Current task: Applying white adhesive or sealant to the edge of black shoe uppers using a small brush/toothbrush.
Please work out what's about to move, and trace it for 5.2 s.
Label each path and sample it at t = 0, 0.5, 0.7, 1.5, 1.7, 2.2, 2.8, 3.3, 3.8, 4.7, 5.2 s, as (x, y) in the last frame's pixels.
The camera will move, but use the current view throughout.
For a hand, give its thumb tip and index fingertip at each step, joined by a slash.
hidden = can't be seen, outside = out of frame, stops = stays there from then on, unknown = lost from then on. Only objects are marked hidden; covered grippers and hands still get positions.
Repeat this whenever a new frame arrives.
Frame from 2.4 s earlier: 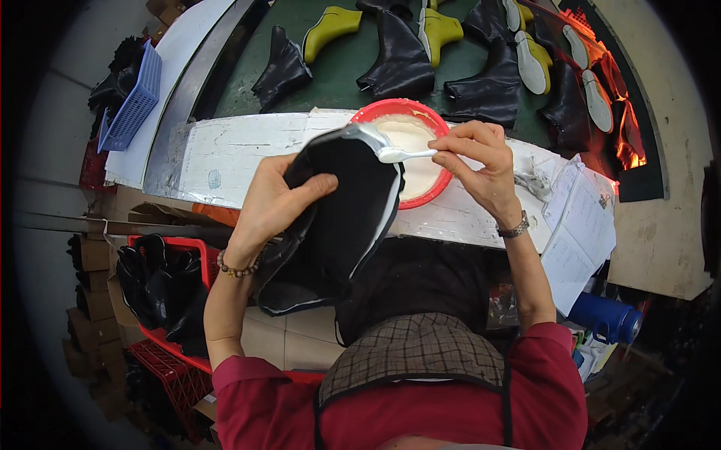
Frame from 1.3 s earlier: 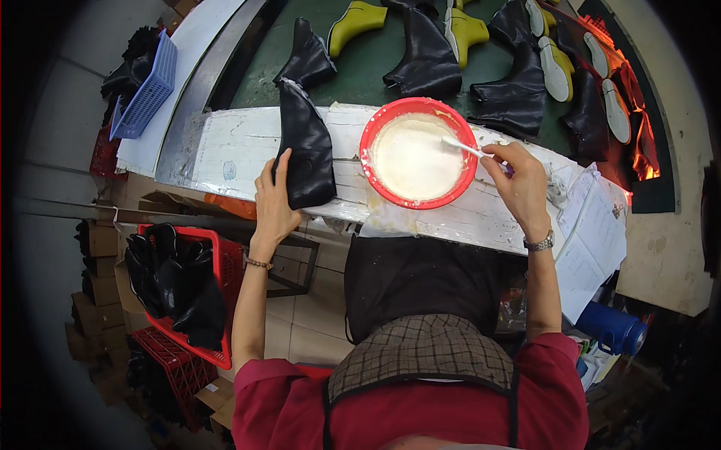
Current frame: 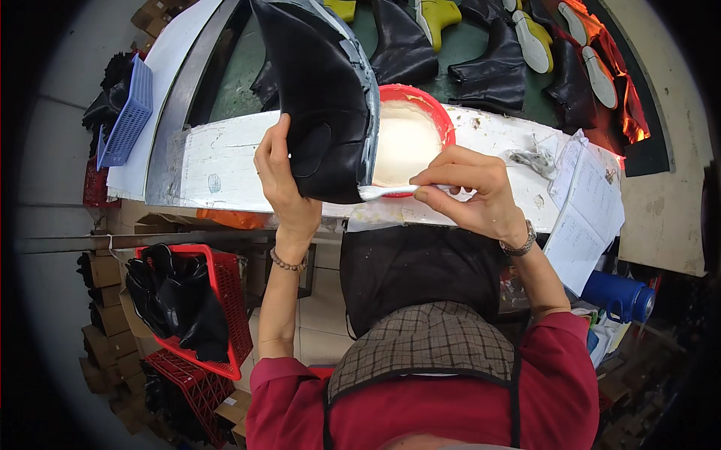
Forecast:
white toothbrush with purple grip: (401, 189) (429, 122) (390, 136) (396, 130) (401, 140) (405, 136) (480, 93) (484, 106) (482, 100) (469, 94) (467, 94)
black leather boot upper: (321, 107) (300, 180) (318, 193) (360, 199) (375, 211) (369, 206) (268, 51) outside outside stops
black leather boot upper: (265, 83) (265, 83) (265, 83) (265, 83) (265, 83) (265, 83) (265, 83) (265, 83) (287, 20) (295, 66) (295, 66)
left hand: (322, 154)/(284, 119) (271, 234)/(267, 228) (277, 234)/(287, 203) (311, 246)/(312, 236) (324, 251)/(334, 234) (314, 254)/(321, 240) (267, 103)/(282, 85) outside/(290, 2) (297, 100)/(292, 67) (197, 311)/(175, 309) (156, 337)/(145, 338)
right hand: (424, 192)/(422, 179) (444, 126)/(443, 120) (423, 138)/(422, 122) (425, 130)/(419, 119) (428, 137)/(423, 125) (423, 135)/(419, 123) (481, 113)/(476, 108) (488, 122)/(481, 118) (484, 120)/(480, 114) (473, 115)/(470, 109) (470, 114)/(468, 110)

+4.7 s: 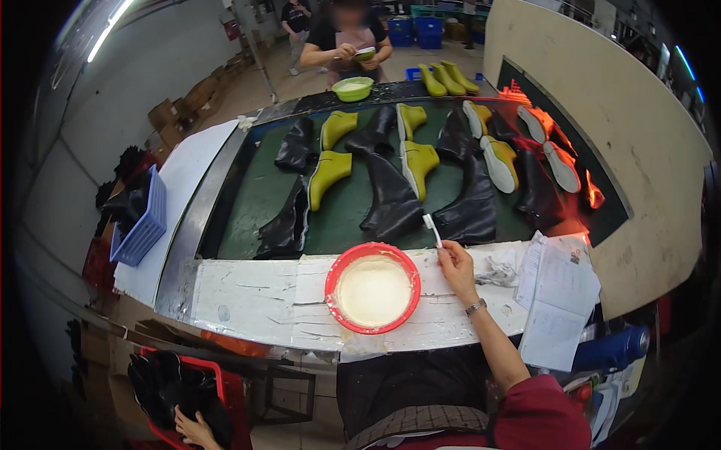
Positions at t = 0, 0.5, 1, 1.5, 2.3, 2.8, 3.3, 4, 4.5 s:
white toothbrush with purple grip: (435, 233) (433, 234) (431, 227) (368, 278) (401, 276) (378, 285) (382, 308) (399, 281) (416, 279)
black leather boot upper: hidden (189, 406) (243, 364) (360, 358) (325, 346) (345, 358) (316, 331) (286, 300) (285, 296)
left hand: (199, 415)/(176, 408) (157, 424)/(145, 421) (158, 375)/(143, 370) (324, 362)/(353, 334) (325, 324)/(323, 320) (352, 341)/(350, 331) (312, 309)/(311, 298) (287, 281)/(258, 253) (280, 344)/(274, 301)
right hand: (440, 251)/(438, 245) (438, 251)/(436, 247) (432, 249)/(428, 241) (373, 309)/(387, 300) (412, 280)/(415, 275) (396, 286)/(391, 278) (397, 306)/(392, 296) (410, 280)/(411, 275) (429, 281)/(430, 275)

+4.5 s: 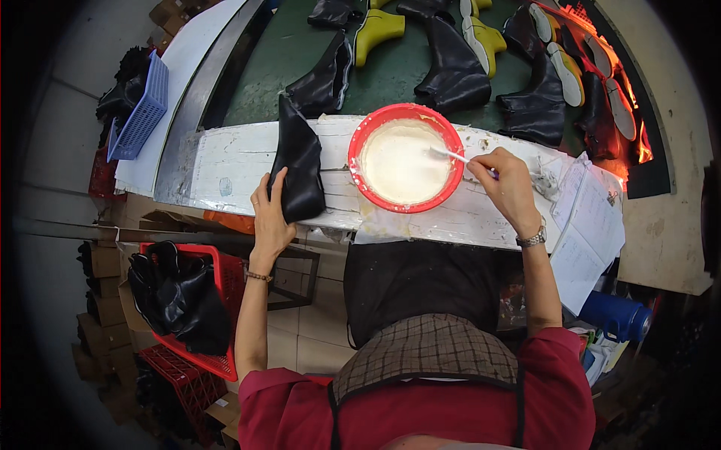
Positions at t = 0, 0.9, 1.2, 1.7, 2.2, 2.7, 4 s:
white toothbrush with purple grip: (460, 159) (434, 115) (416, 166) (405, 201) (439, 145) (435, 144) (449, 145)
black leather boot upper: (299, 163) (363, 157) (354, 129) (341, 124) (301, 171) (318, 193) (388, 211)
left hand: (288, 220)/(285, 168) (344, 219)/(320, 192) (343, 189)/(320, 158) (328, 168)/(313, 141) (257, 224)/(250, 201) (257, 243)/(261, 223) (314, 242)/(330, 210)
right hand: (474, 164)/(476, 158) (452, 127)/(454, 117) (437, 173)/(436, 158) (433, 206)/(430, 191) (453, 148)/(456, 141) (453, 146)/(451, 135) (467, 148)/(465, 134)

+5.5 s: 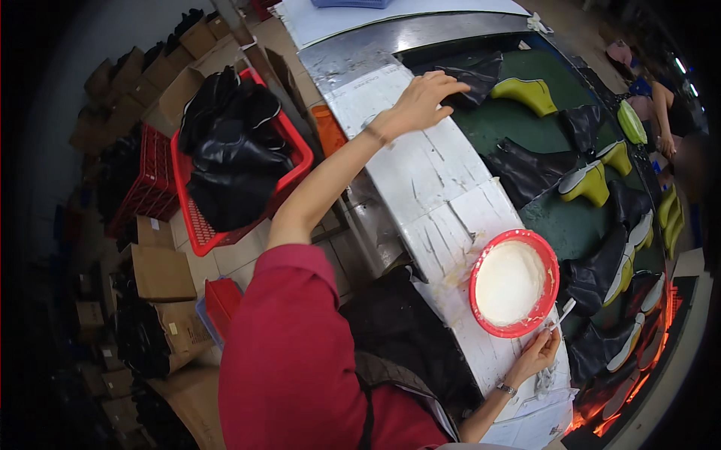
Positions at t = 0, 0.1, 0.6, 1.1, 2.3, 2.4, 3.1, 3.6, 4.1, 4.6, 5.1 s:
white toothbrush with purple grip: (561, 317) (562, 315) (560, 312) (559, 313) (531, 311) (516, 313) (429, 258) (457, 257) (461, 304) (531, 297) (584, 294)
black leather boot upper: (234, 169) (234, 169) (244, 173) (233, 131) (464, 308) (465, 299) (483, 197) (511, 245) (543, 264) (526, 243) (536, 287)
left hand: (443, 109)/(463, 89) (395, 115)/(415, 98) (221, 166)/(239, 125) (223, 102)/(215, 85) (477, 252)/(479, 243) (477, 237)/(478, 228) (460, 136)/(460, 122) (436, 269)/(464, 173) (451, 264)/(473, 199) (444, 247)/(464, 211) (449, 283)/(478, 260)
right hand: (549, 330)/(551, 324) (549, 328)/(552, 322) (546, 324)/(552, 318) (545, 327)/(550, 320) (533, 325)/(545, 318) (524, 325)/(534, 319) (433, 275)/(453, 243) (454, 269)/(460, 258) (454, 299)/(466, 283) (532, 309)/(538, 306) (579, 314)/(586, 309)

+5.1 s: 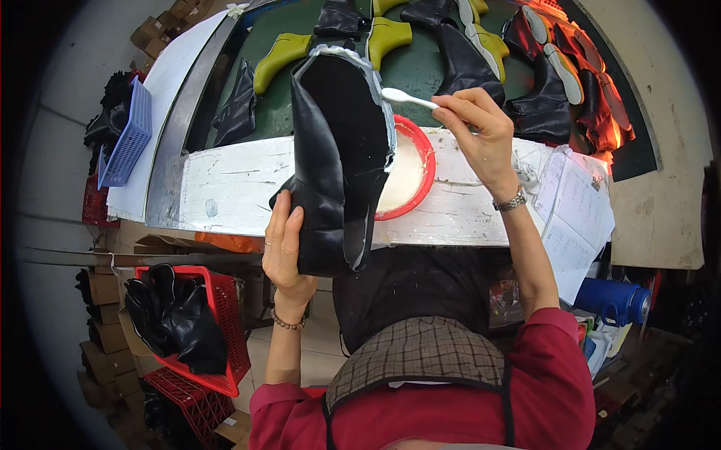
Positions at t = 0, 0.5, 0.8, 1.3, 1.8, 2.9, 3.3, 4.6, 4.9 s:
white toothbrush with purple grip: (419, 101) (427, 112) (418, 140) (388, 206) (373, 187) (400, 157) (403, 116) (376, 179) (422, 175)
black leather boot upper: (338, 163) (332, 153) (324, 142) (312, 135) (310, 155) (300, 216) (307, 204) (345, 237) (343, 232)
left hand: (320, 232)/(296, 204) (320, 222)/(290, 190) (320, 209)/(286, 177) (303, 194)/(264, 162) (285, 217)/(259, 181) (247, 254)/(242, 234) (265, 242)/(257, 214) (283, 268)/(271, 214) (285, 269)/(272, 210)
right hand: (438, 115)/(439, 105) (445, 124)/(445, 113) (432, 151)/(433, 141) (413, 205)/(411, 189) (400, 187)/(396, 176) (425, 155)/(423, 146) (417, 140)/(416, 125) (409, 171)/(403, 158) (433, 175)/(430, 164)

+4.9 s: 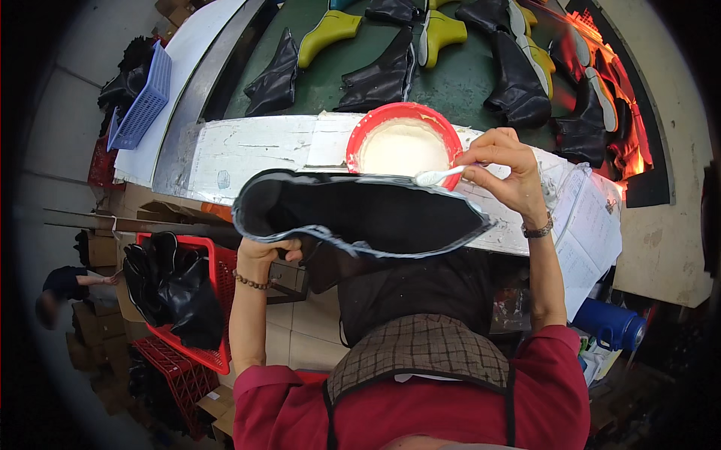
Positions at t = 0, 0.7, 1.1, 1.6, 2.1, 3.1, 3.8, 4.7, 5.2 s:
white toothbrush with purple grip: (451, 172) (379, 180) (485, 110) (466, 163) (472, 172) (470, 160) (484, 161) stops
black leather boot upper: (360, 219) (417, 243) (313, 137) outside (317, 6) (312, 17) stops
black leather boot upper: hidden hidden hidden hidden hidden (191, 305) (191, 305) (173, 281) (285, 181)
left hand: (296, 251)/(289, 189) (350, 263)/(370, 229) (281, 189)/(293, 158) (280, 18)/outside (318, 24)/(305, 5) (293, 147)/(301, 121) (239, 233)/(224, 209) (143, 308)/(125, 288) (260, 183)/(236, 164)
right hand: (462, 174)/(460, 162) (414, 169)/(406, 155) (489, 130)/(488, 129) (462, 192)/(478, 175) (464, 199)/(478, 183) (469, 180)/(473, 166) (502, 159)/(504, 137) (538, 181)/(540, 179) (502, 171)/(500, 150)

